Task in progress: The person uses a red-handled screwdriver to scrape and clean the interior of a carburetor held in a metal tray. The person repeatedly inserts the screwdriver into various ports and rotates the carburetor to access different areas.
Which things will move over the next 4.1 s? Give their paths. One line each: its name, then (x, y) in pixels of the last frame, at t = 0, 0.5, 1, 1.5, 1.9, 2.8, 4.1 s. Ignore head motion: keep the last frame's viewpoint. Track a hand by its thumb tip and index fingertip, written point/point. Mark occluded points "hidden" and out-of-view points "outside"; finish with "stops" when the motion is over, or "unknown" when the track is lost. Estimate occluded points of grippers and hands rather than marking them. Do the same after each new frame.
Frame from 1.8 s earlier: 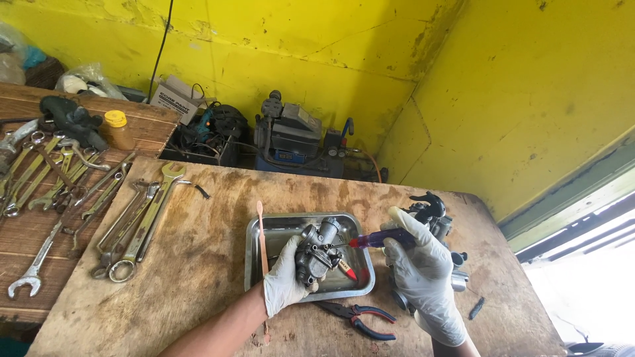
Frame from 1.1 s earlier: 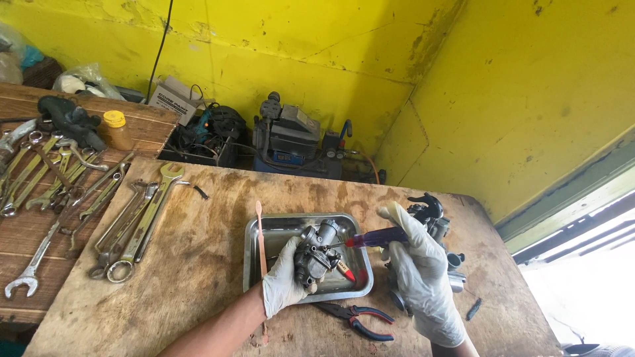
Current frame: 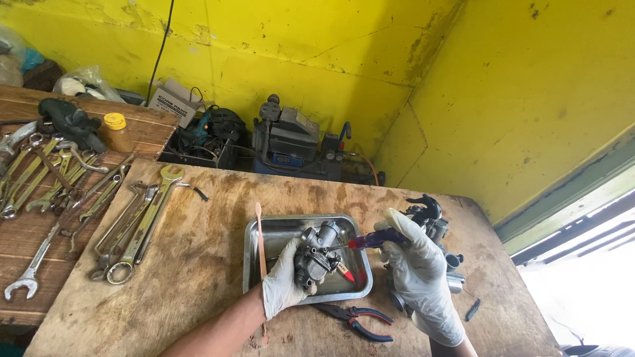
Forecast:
screwdriver with purple and red handle: (367, 241) (366, 241) (365, 241) (362, 239) (360, 235) (374, 277) (375, 288)
left hand: (307, 236)/(327, 254) (307, 238)/(325, 254) (308, 237)/(326, 255) (304, 234)/(322, 253) (299, 229)/(320, 247) (306, 233)/(318, 233) (311, 241)/(319, 236)
right hand: (389, 246)/(394, 216) (387, 244)/(392, 218) (381, 245)/(387, 217) (376, 247)/(386, 213) (372, 241)/(378, 216) (382, 284)/(381, 275) (380, 299)/(381, 287)

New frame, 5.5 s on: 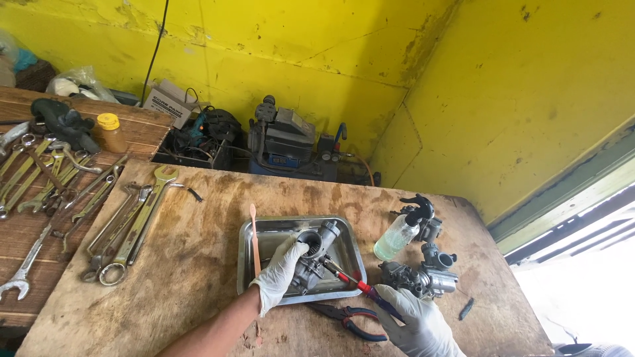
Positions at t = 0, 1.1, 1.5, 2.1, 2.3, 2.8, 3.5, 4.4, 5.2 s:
screwdriver with purple and red handle: (370, 292) (367, 293) (364, 296) (364, 296) (365, 294) (378, 281) (376, 253) (363, 236) (361, 222)
left hand: (307, 243)/(319, 236) (309, 243)/(315, 238) (307, 243)/(310, 231) (309, 246)/(313, 236) (314, 248)/(319, 240) (302, 229)/(318, 243) (299, 228)/(313, 252) stops
right hand: (372, 300)/(374, 294) (369, 313)/(373, 289) (355, 319)/(369, 299) (367, 307)/(365, 298) (372, 302)/(363, 301) (379, 297)/(387, 286) (397, 253)/(397, 245) (379, 242)/(388, 205) (391, 214)/(390, 191)

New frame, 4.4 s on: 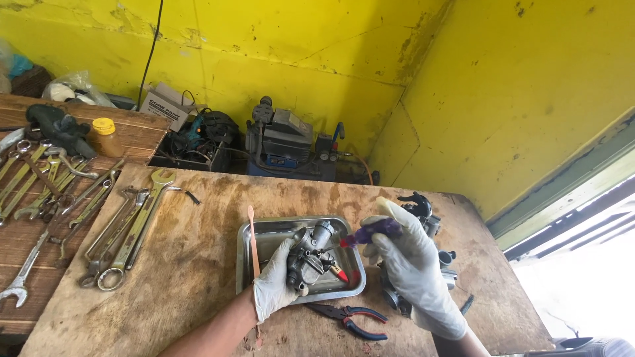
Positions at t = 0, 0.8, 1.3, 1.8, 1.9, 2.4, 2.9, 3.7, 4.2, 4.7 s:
screwdriver with purple and red handle: (360, 236) (358, 222) (355, 227) (355, 226) (356, 227) (358, 227) (357, 228) (354, 228) stops
right hand: (377, 242)/(384, 204) (388, 213)/(387, 190) (384, 218)/(380, 199) (385, 219)/(381, 197) (385, 218)/(382, 197) (386, 219)/(383, 197) (384, 220)/(380, 198) (372, 224)/(378, 198) (361, 231)/(373, 197) (366, 232)/(371, 197)

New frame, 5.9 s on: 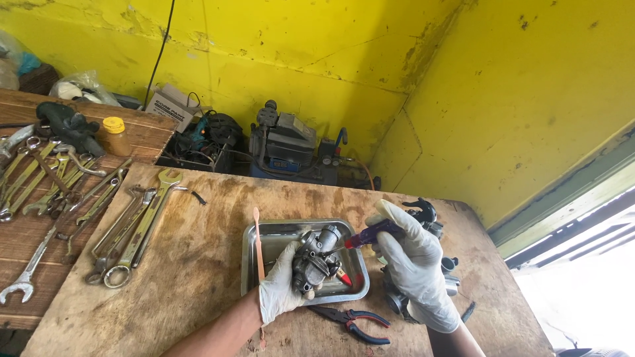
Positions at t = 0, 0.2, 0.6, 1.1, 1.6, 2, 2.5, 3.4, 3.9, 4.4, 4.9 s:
right hand: (381, 235)/(383, 206) (375, 236)/(387, 203) (377, 237)/(383, 202) (371, 242)/(379, 207) (369, 241)/(381, 208) (372, 239)/(383, 207) (373, 238)/(378, 207) (372, 240)/(383, 210) (372, 241)/(382, 213) (374, 242)/(383, 209) (377, 240)/(391, 216)

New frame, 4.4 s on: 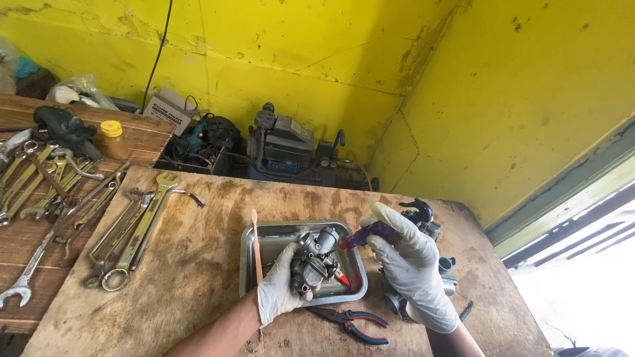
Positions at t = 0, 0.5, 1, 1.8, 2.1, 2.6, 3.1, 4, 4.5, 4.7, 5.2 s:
gray metal carburetor: (314, 263) (314, 263) (313, 263) (313, 263) (314, 263) (307, 254) (302, 246) (307, 249) (309, 251) stops
screwdriver with purple and red handle: (358, 238) (361, 239) (361, 238) (360, 244) (362, 243) (372, 254) (368, 274) (366, 290) stops
left hand: (304, 240)/(316, 258) (306, 244)/(324, 263) (305, 244)/(325, 264) (305, 241)/(319, 259) (305, 241)/(315, 259) (291, 233)/(311, 251) (291, 233)/(302, 236) (299, 243)/(305, 237) (301, 246)/(304, 236) stops
right hand: (371, 242)/(379, 210) (373, 241)/(387, 216) (378, 238)/(380, 213) (380, 243)/(372, 213) (373, 245)/(376, 220) (381, 265)/(387, 251) (381, 291)/(381, 274) (369, 303)/(371, 287) (371, 303)/(375, 284) (368, 306)/(373, 290) (371, 307)/(370, 289)

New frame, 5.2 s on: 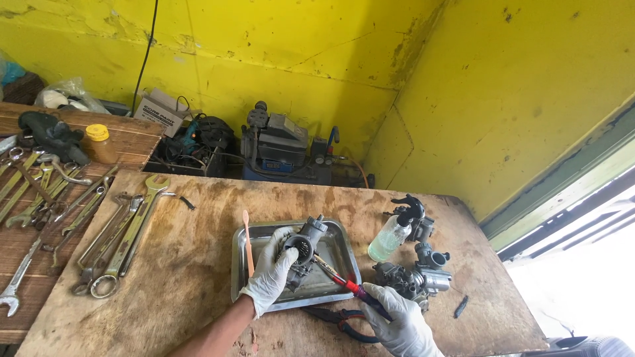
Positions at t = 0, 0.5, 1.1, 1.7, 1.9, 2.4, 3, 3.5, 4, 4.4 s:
screwdriver with purple and red handle: (358, 292) (368, 262) (359, 233) (347, 235) (345, 231) (346, 236) (344, 240) (352, 235) stops
left hand: (296, 247)/(299, 236) (284, 233)/(305, 250) (294, 240)/(309, 256) (297, 243)/(313, 256) (295, 241)/(313, 257) (292, 239)/(314, 259) (290, 238)/(313, 259) (295, 241)/(306, 255) (289, 239)/(315, 260) (294, 238)/(307, 256)
right hand: (364, 305)/(363, 287) (380, 279)/(389, 268) (368, 231)/(392, 205) (359, 233)/(378, 204) (362, 232)/(374, 200) (359, 235)/(371, 204) (354, 238)/(360, 211) (374, 236)/(374, 210) (374, 239)/(375, 215) (375, 241)/(375, 216)

